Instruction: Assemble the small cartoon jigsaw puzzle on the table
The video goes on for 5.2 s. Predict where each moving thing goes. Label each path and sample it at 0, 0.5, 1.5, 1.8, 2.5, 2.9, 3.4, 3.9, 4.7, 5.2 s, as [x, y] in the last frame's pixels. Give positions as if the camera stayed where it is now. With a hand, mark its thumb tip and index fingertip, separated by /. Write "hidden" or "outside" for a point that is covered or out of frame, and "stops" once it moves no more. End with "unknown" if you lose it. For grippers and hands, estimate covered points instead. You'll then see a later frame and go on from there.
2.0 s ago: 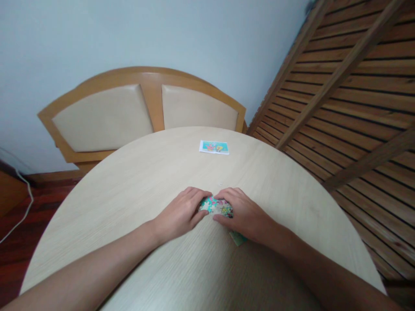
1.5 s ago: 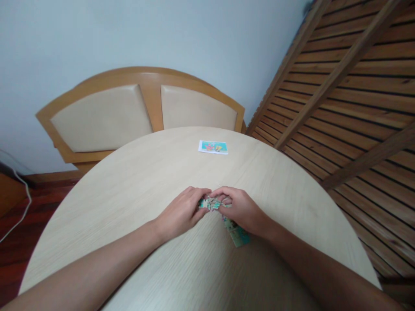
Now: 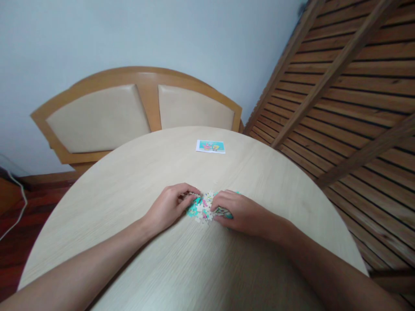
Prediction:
left hand: [196, 196]/[201, 196] [200, 207]/[206, 200] [202, 205]/[208, 197] [196, 194]/[203, 191] [193, 216]/[196, 192] [190, 199]/[196, 197] [185, 218]/[192, 197] [185, 205]/[196, 202] [188, 204]/[195, 198] [189, 193]/[192, 190]
right hand: [216, 218]/[212, 215] [213, 198]/[206, 194] [209, 225]/[202, 202] [210, 198]/[206, 194] [212, 222]/[211, 196] [217, 198]/[210, 195] [212, 218]/[209, 198] [211, 210]/[206, 198] [214, 208]/[205, 206] [210, 199]/[205, 197]

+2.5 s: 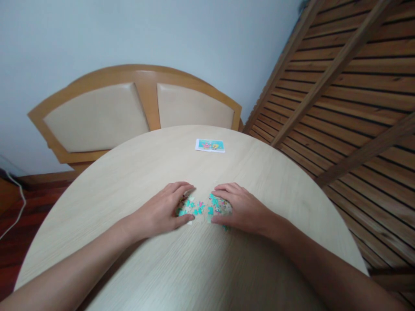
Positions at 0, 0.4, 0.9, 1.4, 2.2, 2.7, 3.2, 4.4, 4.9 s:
pile of small jigsaw pieces: [204, 207] [204, 206] [202, 206] [203, 206] [201, 206] [199, 207] [198, 207] [218, 200] [214, 203]
left hand: [192, 216]/[195, 191] [190, 198]/[196, 196] [184, 217]/[191, 196] [185, 205]/[195, 201] [187, 203]/[194, 197] [188, 192]/[192, 189] [174, 216]/[184, 199] [202, 204]/[207, 200] [206, 213]/[212, 200]
right hand: [211, 221]/[210, 195] [217, 197]/[210, 195] [211, 217]/[209, 197] [211, 209]/[206, 197] [213, 207]/[205, 205] [209, 198]/[204, 196] [208, 201]/[204, 200] [221, 180]/[215, 177] [219, 203]/[217, 199]

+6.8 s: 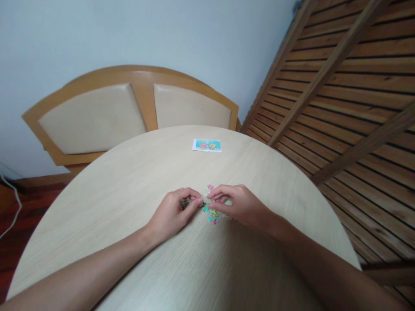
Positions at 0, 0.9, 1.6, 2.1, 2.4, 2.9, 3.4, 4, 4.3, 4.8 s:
pile of small jigsaw pieces: [210, 207] [205, 206] [208, 202] [209, 202] [211, 202] [208, 204] [183, 205] [190, 201] [179, 202] [145, 172]
left hand: [202, 200]/[204, 203] [193, 194]/[193, 198] [196, 198]/[200, 195] [191, 195]/[195, 189] [194, 230]/[201, 194] [196, 199]/[206, 185] [181, 183]/[188, 170] [186, 199]/[195, 186] [183, 190]/[191, 172] [141, 157]/[149, 156]
right hand: [208, 207]/[206, 203] [209, 199]/[208, 200] [216, 194]/[210, 190] [221, 188]/[216, 183] [223, 188]/[221, 187] [203, 228]/[211, 186] [201, 188]/[192, 181] [193, 212]/[193, 187] [167, 222]/[186, 178] [148, 177]/[149, 171]

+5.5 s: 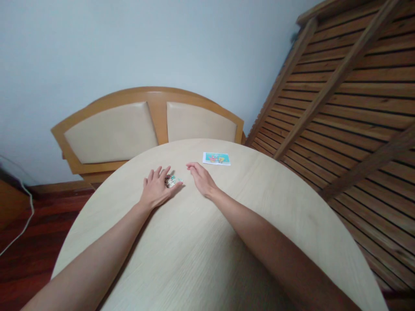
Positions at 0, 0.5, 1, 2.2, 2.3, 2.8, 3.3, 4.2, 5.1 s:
pile of small jigsaw pieces: [171, 181] [173, 178] [165, 180] [165, 180] [165, 180] [177, 178] [220, 198] [213, 197] [222, 197]
left hand: [180, 182]/[169, 167] [178, 175]/[174, 173] [209, 187]/[209, 181] [196, 184]/[194, 175] [187, 179]/[182, 170] [182, 178]/[179, 172] [222, 208]/[228, 192] [200, 191]/[203, 188] [206, 192]/[207, 192]
right hand: [191, 167]/[185, 166] [226, 189]/[223, 189] [220, 197]/[219, 185] [220, 199]/[218, 183] [220, 199]/[218, 184] [220, 199]/[218, 184] [227, 188]/[218, 183] [205, 207]/[201, 195] [229, 184]/[222, 183]

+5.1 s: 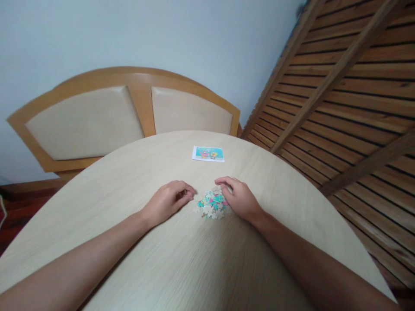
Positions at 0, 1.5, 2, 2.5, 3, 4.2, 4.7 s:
left hand: [193, 196]/[195, 196] [198, 202]/[204, 195] [196, 196]/[201, 195] [185, 184]/[188, 184] [201, 200]/[206, 191] [197, 212]/[199, 207] [199, 215]/[200, 212]
right hand: [222, 185]/[214, 183] [226, 182]/[221, 182] [217, 189]/[214, 190] [219, 185]/[216, 184] [217, 184]/[215, 182] [208, 206]/[210, 207] [221, 180]/[219, 181]

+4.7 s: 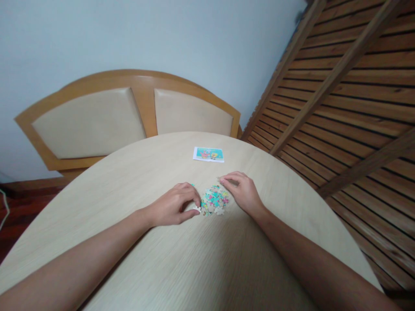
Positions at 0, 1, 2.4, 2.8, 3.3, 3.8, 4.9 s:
pile of small jigsaw pieces: [215, 201] [215, 201] [212, 210] stops
left hand: [200, 211]/[200, 210] [190, 185]/[191, 187] [201, 201]/[203, 199] [199, 194]/[201, 193] [204, 205]/[209, 201] [205, 204]/[206, 206] [204, 197]/[207, 195]
right hand: [221, 179]/[219, 180] [219, 182]/[219, 184] [211, 197]/[208, 195] [218, 188]/[214, 186] [224, 194]/[222, 195] [224, 191]/[223, 193] [234, 192]/[232, 195]

